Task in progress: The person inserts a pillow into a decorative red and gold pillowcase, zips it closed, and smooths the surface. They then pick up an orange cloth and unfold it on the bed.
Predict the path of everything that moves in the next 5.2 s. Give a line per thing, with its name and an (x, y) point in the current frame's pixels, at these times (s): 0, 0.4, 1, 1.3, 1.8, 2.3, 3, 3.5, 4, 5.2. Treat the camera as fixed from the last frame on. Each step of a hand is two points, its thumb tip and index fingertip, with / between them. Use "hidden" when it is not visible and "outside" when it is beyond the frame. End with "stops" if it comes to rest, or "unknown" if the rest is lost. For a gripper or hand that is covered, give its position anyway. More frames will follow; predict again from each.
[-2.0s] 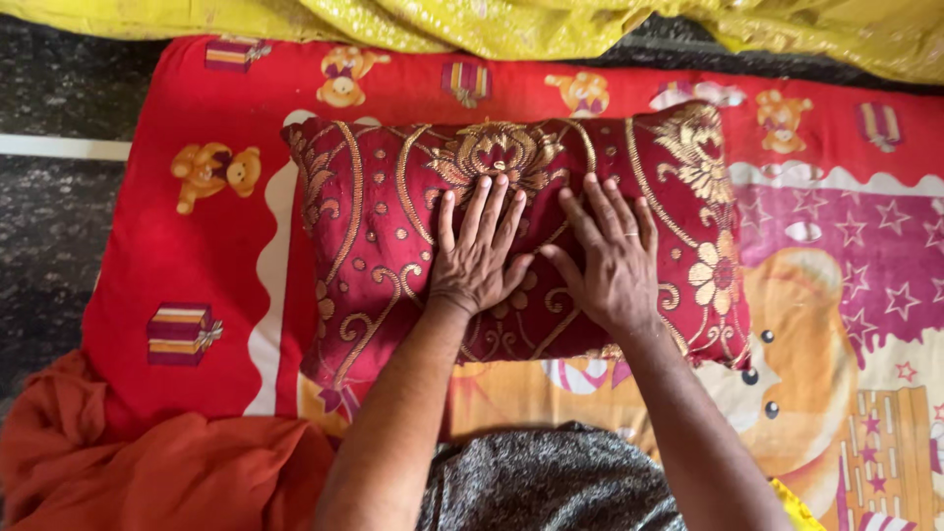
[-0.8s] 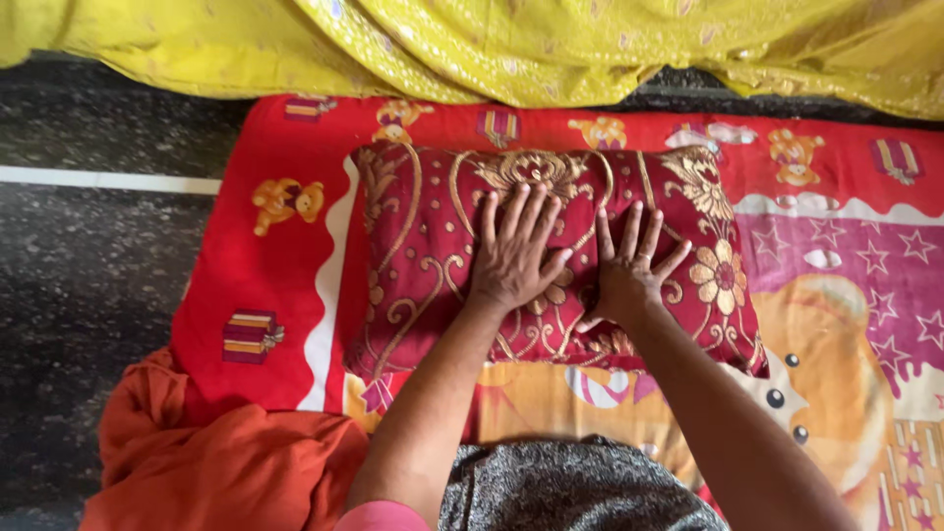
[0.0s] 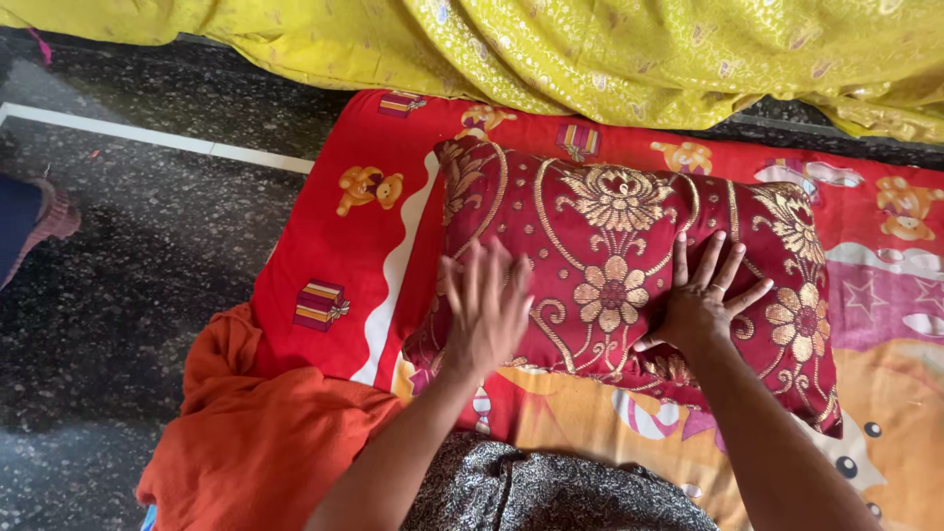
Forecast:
left hand: (528, 298)/(514, 265) (515, 471)/(496, 470) (302, 380)/(287, 381) (307, 380)/(289, 377) (616, 446)/(632, 432) (593, 255)/(574, 193) (554, 199)/(525, 144) (590, 294)/(586, 218) (538, 219)/(459, 151) (522, 253)/(583, 217)
right hand: (635, 350)/(685, 237) (631, 343)/(684, 228) (635, 328)/(692, 228) (640, 336)/(689, 228) (636, 331)/(685, 219) (635, 332)/(680, 219) (633, 332)/(682, 217) (625, 316)/(690, 209) (621, 331)/(678, 222) (611, 356)/(604, 310)

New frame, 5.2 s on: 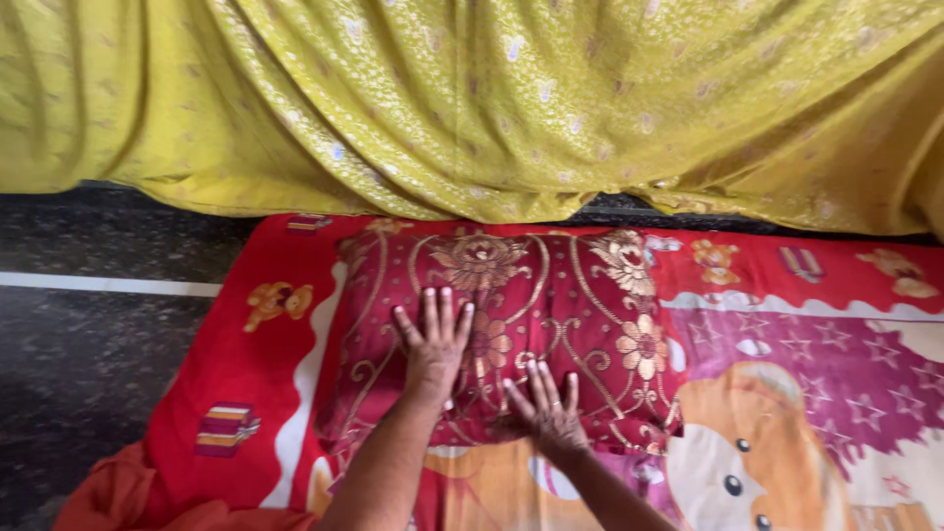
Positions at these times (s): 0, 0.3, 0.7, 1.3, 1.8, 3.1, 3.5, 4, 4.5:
left hand: (424, 336)/(470, 297) (446, 347)/(462, 307) (447, 351)/(468, 303) (445, 349)/(469, 306) (434, 344)/(469, 303) (444, 351)/(469, 303) (443, 341)/(472, 300) (430, 346)/(474, 301) (438, 341)/(474, 300)
right hand: (524, 420)/(509, 377) (502, 364)/(520, 312) (660, 342)/(678, 340) (556, 323)/(574, 284) (582, 292)/(602, 273) (459, 292)/(476, 245) (555, 288)/(581, 250) (618, 308)/(646, 280) (677, 351)/(689, 338)

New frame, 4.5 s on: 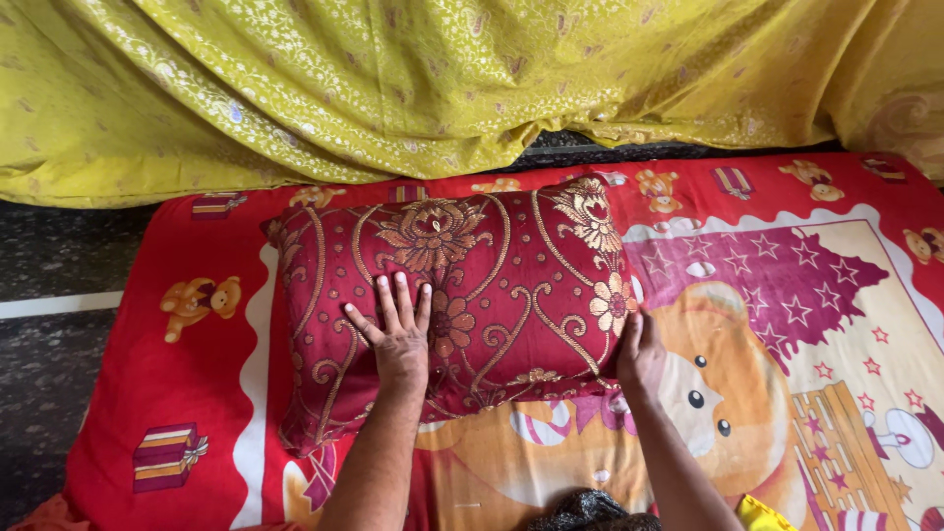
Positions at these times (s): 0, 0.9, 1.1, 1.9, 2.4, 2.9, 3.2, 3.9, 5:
left hand: (391, 332)/(425, 282) (395, 335)/(425, 282) (396, 330)/(425, 281) (470, 356)/(440, 294) (488, 351)/(470, 292) (309, 219)/(300, 239) (453, 283)/(423, 235) (360, 323)/(298, 295) (425, 315)/(391, 268)
right hand: (637, 311)/(645, 297) (557, 185)/(566, 181) (536, 218)/(553, 188) (481, 342)/(496, 262) (482, 335)/(492, 270) (488, 349)/(496, 273) (482, 351)/(498, 275) (480, 363)/(496, 271) (486, 368)/(496, 276)

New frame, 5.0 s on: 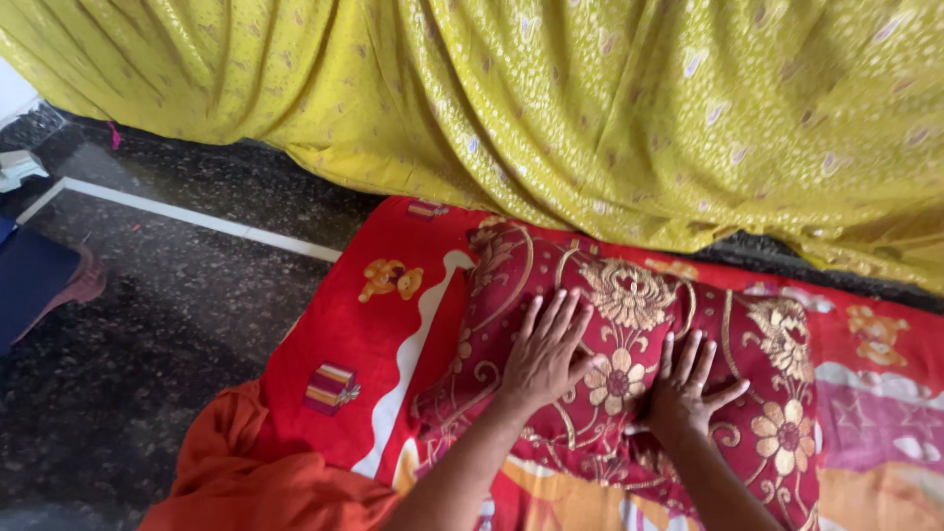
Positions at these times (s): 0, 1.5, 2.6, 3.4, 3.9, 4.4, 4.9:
red and gold floral pillow: (625, 366) (625, 366) (625, 366) (625, 366) (625, 366) (613, 345) (608, 358)
left hand: (599, 349)/(580, 295) (542, 341)/(586, 303) (528, 347)/(588, 308) (522, 344)/(573, 297) (530, 340)/(579, 296) (543, 384)/(583, 298) (514, 338)/(574, 300)
right hand: (626, 428)/(669, 340) (738, 390)/(800, 362) (738, 304)/(773, 287) (502, 489)/(473, 456) (653, 310)/(681, 275) (756, 336)/(786, 346) (758, 380)/(780, 391)

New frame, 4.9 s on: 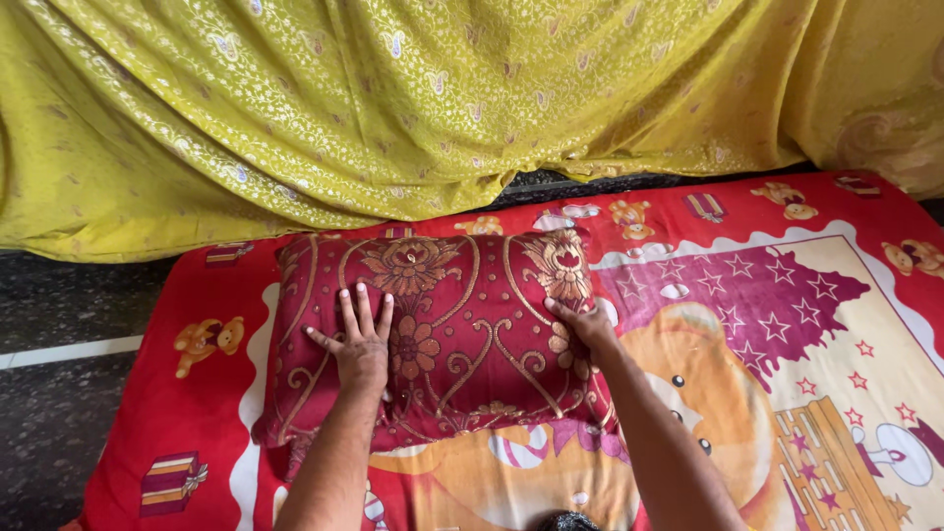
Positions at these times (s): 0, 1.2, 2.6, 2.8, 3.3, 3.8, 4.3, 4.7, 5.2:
red and gold floral pillow: (434, 333) (702, 256) (619, 244) stops
red and gold floral pillow: hidden (440, 349) (687, 190) (734, 245) (712, 244) stops
orange cloth: (26, 529) (26, 529) (26, 529) (26, 529) (26, 529) (26, 529) (26, 529) outside outside
left hand: (343, 351)/(388, 294) (495, 377)/(491, 310) (543, 232)/(503, 187) (538, 395)/(540, 329) (476, 382)/(475, 345) (462, 372)/(456, 335) (423, 346)/(408, 307) (221, 469)/(206, 456) (313, 288)/(296, 263)
right hand: (549, 303)/(574, 303) (708, 306)/(729, 320) (744, 288)/(759, 289) (724, 298)/(734, 312) (512, 379)/(531, 337) (468, 373)/(465, 324) (430, 340)/(428, 294) (379, 352)/(376, 297) (323, 344)/(327, 299)

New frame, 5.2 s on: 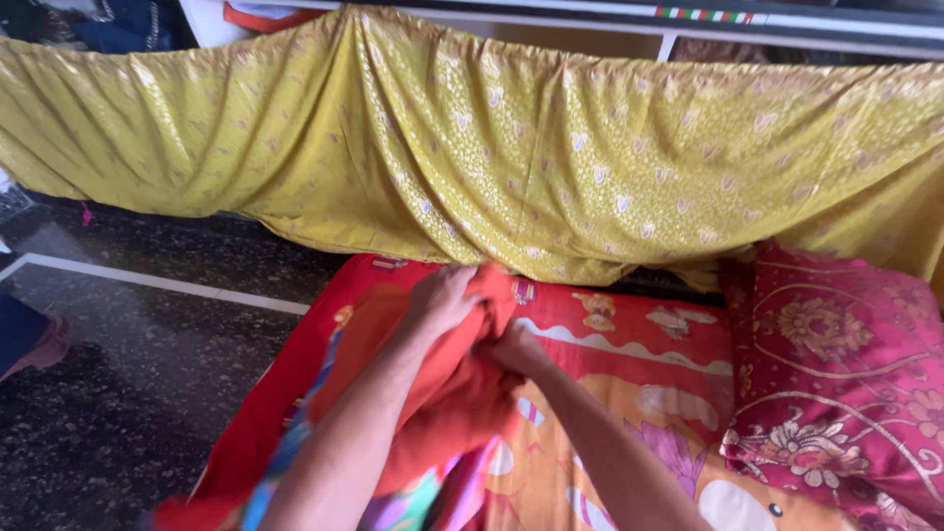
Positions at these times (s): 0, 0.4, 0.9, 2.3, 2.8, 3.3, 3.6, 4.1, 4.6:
orange cloth: (435, 376) (433, 353) (348, 347) (643, 362) (659, 403) (623, 410) (629, 377) (632, 404) (654, 299)
multicolored patterned cloth: (413, 494) (429, 497) (371, 511) hidden hidden hidden hidden hidden hidden
left hand: (479, 296)/(473, 273) (441, 266)/(436, 234) (420, 126)/(384, 92) (682, 394)/(634, 323) (634, 265)/(638, 263) (656, 176)/(649, 181) (620, 169)/(595, 171) (625, 240)/(588, 201) (546, 28)/(533, 50)
right hand: (470, 343)/(478, 309) (476, 349)/(504, 304) (438, 313)/(443, 334) (711, 189)/(684, 196) (664, 268)/(670, 228) (656, 307)/(686, 258) (756, 243)/(746, 242) (720, 263)/(741, 196) (888, 190)/(915, 195)

